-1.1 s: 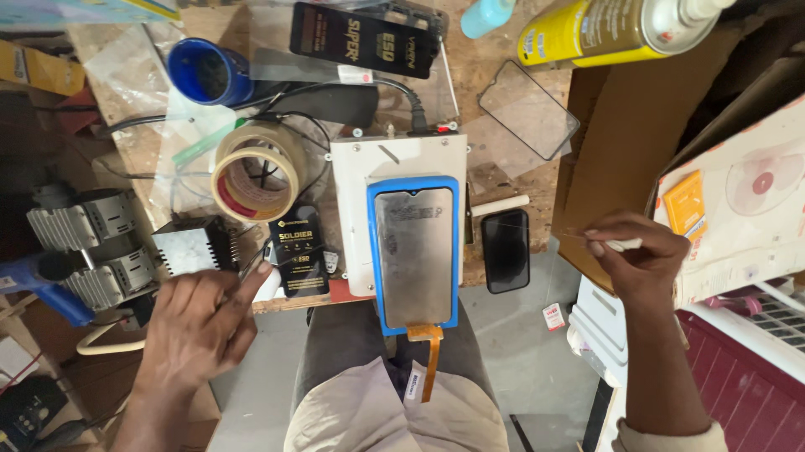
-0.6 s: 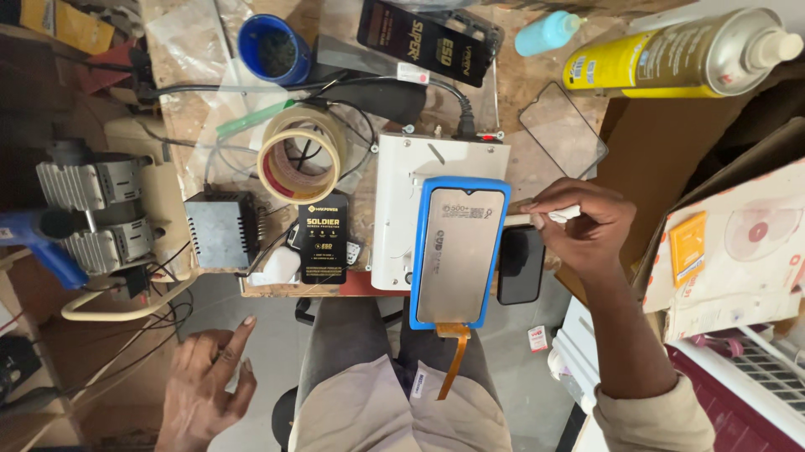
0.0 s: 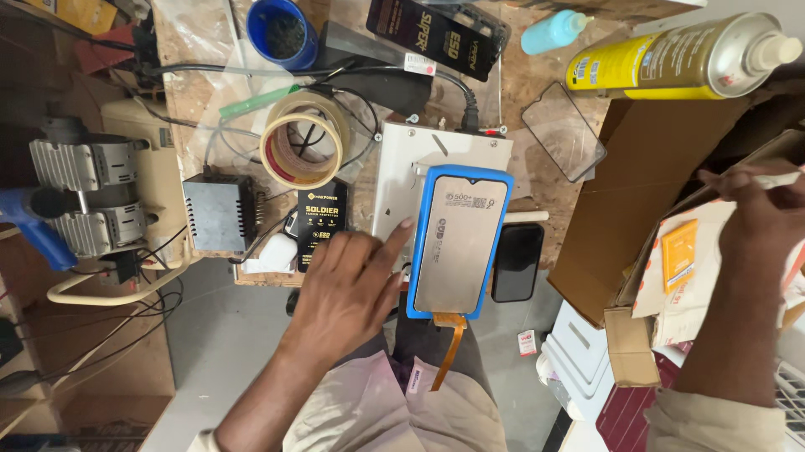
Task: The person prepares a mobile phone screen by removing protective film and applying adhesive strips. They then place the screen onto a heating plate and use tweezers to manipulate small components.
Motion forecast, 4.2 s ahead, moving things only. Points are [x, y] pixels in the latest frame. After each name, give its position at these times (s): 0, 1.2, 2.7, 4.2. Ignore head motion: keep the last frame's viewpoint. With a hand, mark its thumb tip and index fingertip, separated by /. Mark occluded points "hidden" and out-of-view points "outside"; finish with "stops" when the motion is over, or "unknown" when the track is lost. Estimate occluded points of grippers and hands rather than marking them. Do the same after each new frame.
small white stick with thin cutting wire: [772, 181] [551, 219] [564, 353] [520, 268]
left hand: [391, 286]/[396, 229] [266, 405]/[266, 368] [308, 259]/[337, 224] [97, 209]/[101, 184]
right hand: [727, 180]/[733, 180] [530, 215]/[529, 207] [561, 349]/[565, 351] [496, 260]/[511, 263]

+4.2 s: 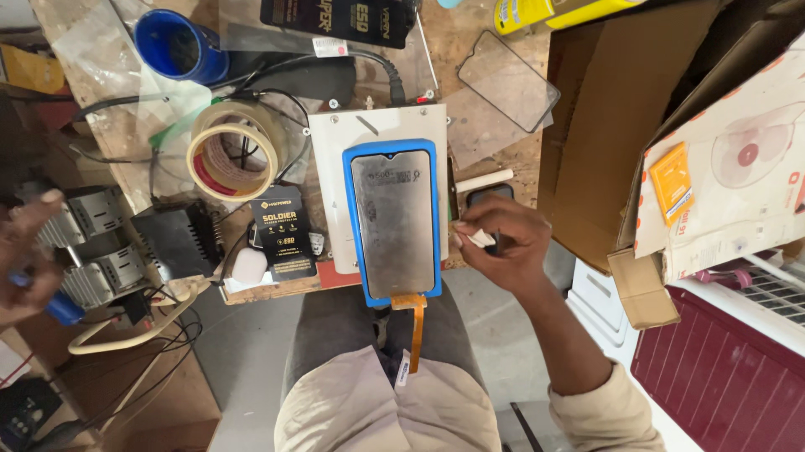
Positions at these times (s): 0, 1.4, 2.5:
small white stick with thin cutting wire: [481, 239] [585, 322] [490, 319]
left hand: [74, 264]/[69, 240] [245, 218]/[282, 200] [118, 267]/[127, 239]
right hand: [456, 235]/[469, 236] [591, 316]/[596, 312] [465, 309]/[474, 306]

